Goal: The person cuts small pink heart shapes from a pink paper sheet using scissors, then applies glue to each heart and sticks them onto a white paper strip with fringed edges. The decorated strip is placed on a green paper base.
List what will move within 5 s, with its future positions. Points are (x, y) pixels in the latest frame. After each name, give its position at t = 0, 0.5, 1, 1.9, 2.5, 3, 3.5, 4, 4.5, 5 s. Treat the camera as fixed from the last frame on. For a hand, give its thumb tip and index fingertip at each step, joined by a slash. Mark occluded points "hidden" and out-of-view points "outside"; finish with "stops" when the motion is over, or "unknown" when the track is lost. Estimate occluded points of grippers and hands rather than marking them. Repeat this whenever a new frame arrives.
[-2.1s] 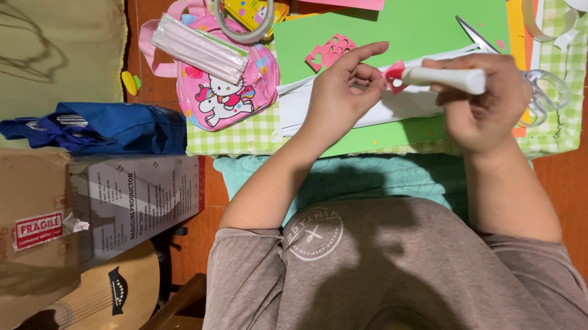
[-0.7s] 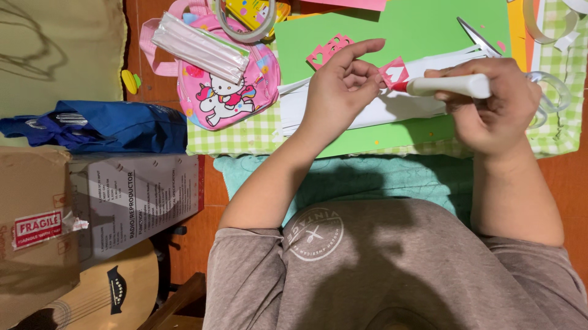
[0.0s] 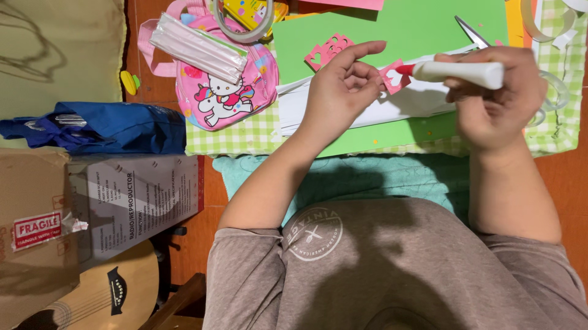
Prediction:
white glue bottle with red tip: (455, 72) (510, 54) (507, 17) (489, 14) stops
pink paper square with heart cutout: (395, 77) (391, 75) (369, 64) (365, 76) (386, 97) (413, 67) (402, 78) (402, 77) stops
left hand: (381, 83)/(381, 46) (375, 80)/(377, 44) (351, 67)/(357, 54) (346, 74)/(353, 66) (369, 101)/(379, 90) (358, 75)/(369, 65) (378, 101)/(394, 75) (384, 99)/(394, 77) (388, 100)/(394, 76) (390, 101)/(393, 81)
right hand: (469, 75)/(480, 60) (515, 51)/(528, 36) (510, 18)/outside (535, 35)/(561, 5) (401, 89)/(389, 93) (425, 61)/(433, 61) (412, 73)/(428, 71) (414, 74)/(427, 75) (418, 79)/(417, 65) (407, 86)/(408, 74)

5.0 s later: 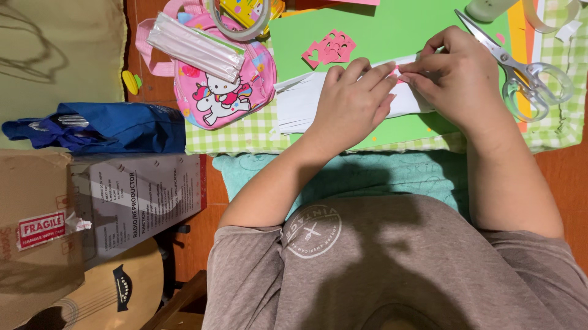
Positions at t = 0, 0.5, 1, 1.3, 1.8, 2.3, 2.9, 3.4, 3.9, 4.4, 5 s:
white glue bottle with red tip: (489, 7) (489, 7) (489, 7) (489, 7) (489, 7) (489, 7) (497, 0) (534, 5) (471, 38) (421, 77) (417, 78)
pink paper square with heart cutout: (313, 55) (313, 55) (313, 55) (313, 55) (313, 55) (313, 55) (321, 60) (318, 61) (327, 55) (367, 63) (375, 63)
left hand: (390, 98)/(393, 77) (386, 100)/(397, 82) (389, 100)/(396, 81) (388, 102)/(396, 79) (386, 104)/(393, 89) (310, 52)/(291, 64) (314, 59)/(300, 65) (326, 68)/(306, 69) (324, 52)/(321, 45) (362, 69)/(363, 53) (371, 74)/(370, 54)
right hand: (408, 82)/(409, 70) (417, 79)/(415, 62) (415, 82)/(410, 69) (419, 74)/(414, 63) (410, 83)/(413, 71) (522, 12)/outside (498, 22)/(510, 5) (522, 15)/outside (457, 58)/(490, 36) (414, 80)/(434, 70) (424, 80)/(429, 72)

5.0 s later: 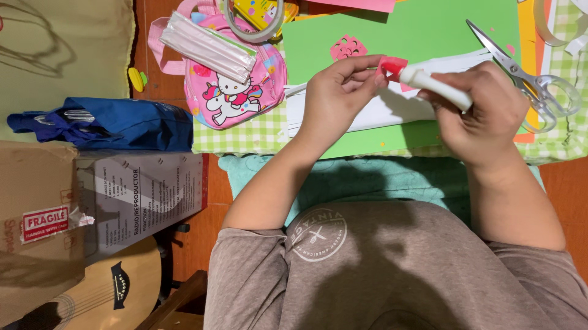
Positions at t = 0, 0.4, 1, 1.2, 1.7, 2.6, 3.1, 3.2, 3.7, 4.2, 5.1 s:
white glue bottle with red tip: (433, 84) (434, 81) (441, 83) (438, 86) (436, 84) (444, 82) (449, 85) (446, 87) (446, 85) (444, 81) (437, 92)
right hand: (436, 87)/(442, 79) (441, 84)/(444, 79) (448, 86)/(450, 77) (453, 90)/(447, 78) (445, 88)/(446, 80) (451, 85)/(452, 76) (446, 89)/(455, 78) (445, 92)/(452, 84) (447, 92)/(452, 83) (444, 83)/(454, 77) (438, 96)/(443, 85)

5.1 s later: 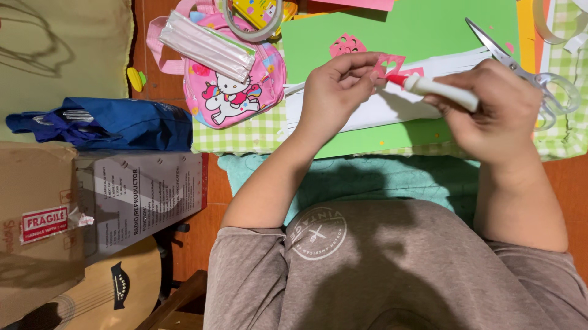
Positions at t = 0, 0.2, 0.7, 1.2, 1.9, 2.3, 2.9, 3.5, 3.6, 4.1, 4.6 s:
right hand: (439, 94)/(444, 83) (442, 91)/(449, 79) (430, 91)/(441, 85) (438, 93)/(434, 82) (439, 96)/(435, 84) (437, 92)/(438, 83) (438, 92)/(440, 81) (435, 98)/(433, 83) (433, 98)/(432, 81) (439, 97)/(437, 83) (450, 96)/(446, 81)

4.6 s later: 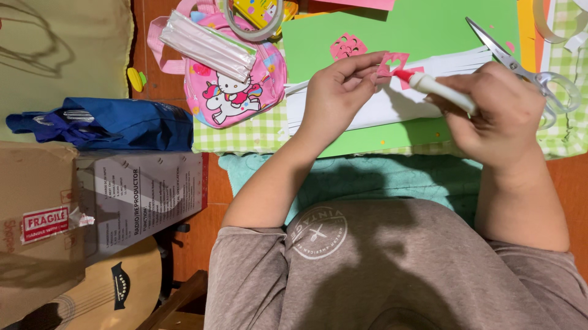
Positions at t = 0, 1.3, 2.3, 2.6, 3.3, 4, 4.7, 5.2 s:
white glue bottle with red tip: (439, 90) (467, 16) stops
pink paper square with heart cutout: (392, 64) (365, 76) (393, 76) (383, 79) stops
left hand: (372, 81)/(380, 56) (356, 77)/(366, 33) (365, 81)/(371, 40) (376, 76)/(370, 70) (371, 76)/(365, 74) (377, 84)/(380, 77) (380, 87)/(380, 80) (373, 86)/(372, 78)
right hand: (448, 95)/(444, 80) (476, 36)/outside (406, 65)/(406, 67) (393, 68)/(395, 68) (411, 73)/(411, 65) (420, 78)/(416, 63) (410, 84)/(413, 73) (395, 88)/(398, 76)

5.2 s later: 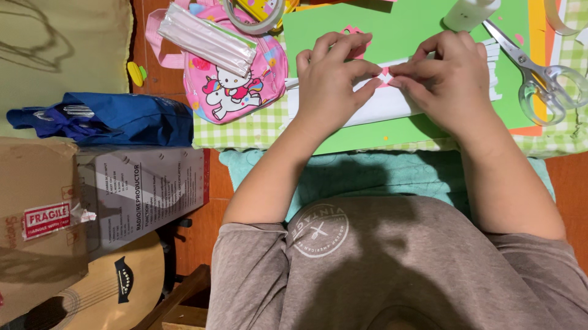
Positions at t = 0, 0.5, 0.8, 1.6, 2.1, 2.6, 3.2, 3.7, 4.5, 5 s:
white glue bottle with red tip: (471, 12) (471, 12) (471, 12) (485, 9) (505, 18) (447, 46) (456, 50) (434, 80) (429, 83) (427, 82)
pink paper square with heart cutout: hidden hidden (349, 45) (347, 47) (348, 45) (390, 67) (390, 64) (386, 57) (386, 68) (385, 71)
left hand: (376, 84)/(374, 77) (335, 30)/(330, 11) (350, 59)/(342, 34) (344, 55)/(337, 34) (343, 51)/(344, 37) (375, 75)/(385, 62) (384, 77)/(381, 69) (373, 69)/(370, 64) (374, 82)/(372, 77) (374, 84)/(372, 79)
right hand: (398, 87)/(401, 75) (485, 41)/(500, 30) (474, 40)/outside (482, 21)/(500, 3) (483, 27)/outside (401, 71)/(426, 42) (409, 72)/(443, 40) (423, 89)/(434, 70) (430, 93)/(424, 80) (429, 95)/(423, 83)

